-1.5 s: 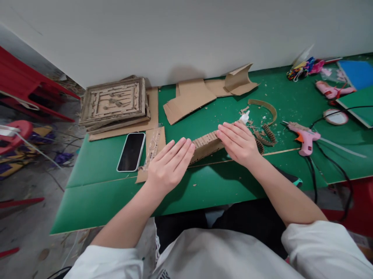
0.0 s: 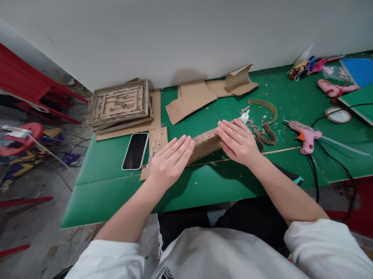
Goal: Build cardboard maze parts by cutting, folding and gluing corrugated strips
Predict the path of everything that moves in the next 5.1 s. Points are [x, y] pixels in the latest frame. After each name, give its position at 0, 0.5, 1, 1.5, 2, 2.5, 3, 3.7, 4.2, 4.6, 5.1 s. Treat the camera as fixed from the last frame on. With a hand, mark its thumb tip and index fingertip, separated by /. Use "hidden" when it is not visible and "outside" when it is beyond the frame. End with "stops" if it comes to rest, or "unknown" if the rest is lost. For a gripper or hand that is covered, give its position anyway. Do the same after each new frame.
cardboard panel with corrugated edge strip: [205, 144] [201, 146] [202, 146] [199, 145] [196, 149] [197, 148] [197, 148] [197, 148] [195, 150] [196, 148] [213, 144]
left hand: [186, 152]/[196, 143] [187, 153]/[198, 143] [187, 153]/[199, 144] [186, 153]/[198, 142] [186, 160]/[175, 139] [187, 156]/[189, 142] [183, 159]/[174, 141] [180, 165]/[160, 143] [172, 164]/[169, 156] [188, 162]/[181, 148] [193, 155]/[202, 143]
right hand: [221, 143]/[215, 129] [208, 152]/[199, 138] [209, 150]/[199, 139] [202, 156]/[194, 140] [201, 156]/[192, 140] [201, 155]/[192, 141] [201, 155]/[191, 143] [201, 155]/[192, 142] [201, 155]/[193, 142] [202, 157]/[193, 144] [232, 141]/[230, 121]

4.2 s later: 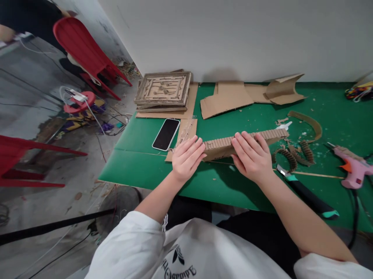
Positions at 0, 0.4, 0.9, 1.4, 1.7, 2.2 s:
cardboard panel with corrugated edge strip: [231, 147] [234, 146] [251, 146] [251, 146] [251, 146] [246, 147]
left hand: [204, 154]/[207, 146] [221, 156]/[225, 141] [227, 151]/[244, 142] [224, 151]/[243, 144] stops
right hand: [232, 154]/[232, 139] [233, 156]/[231, 141] [268, 148]/[274, 128] [271, 149]/[279, 131] [272, 149]/[279, 131] [251, 154]/[252, 138]

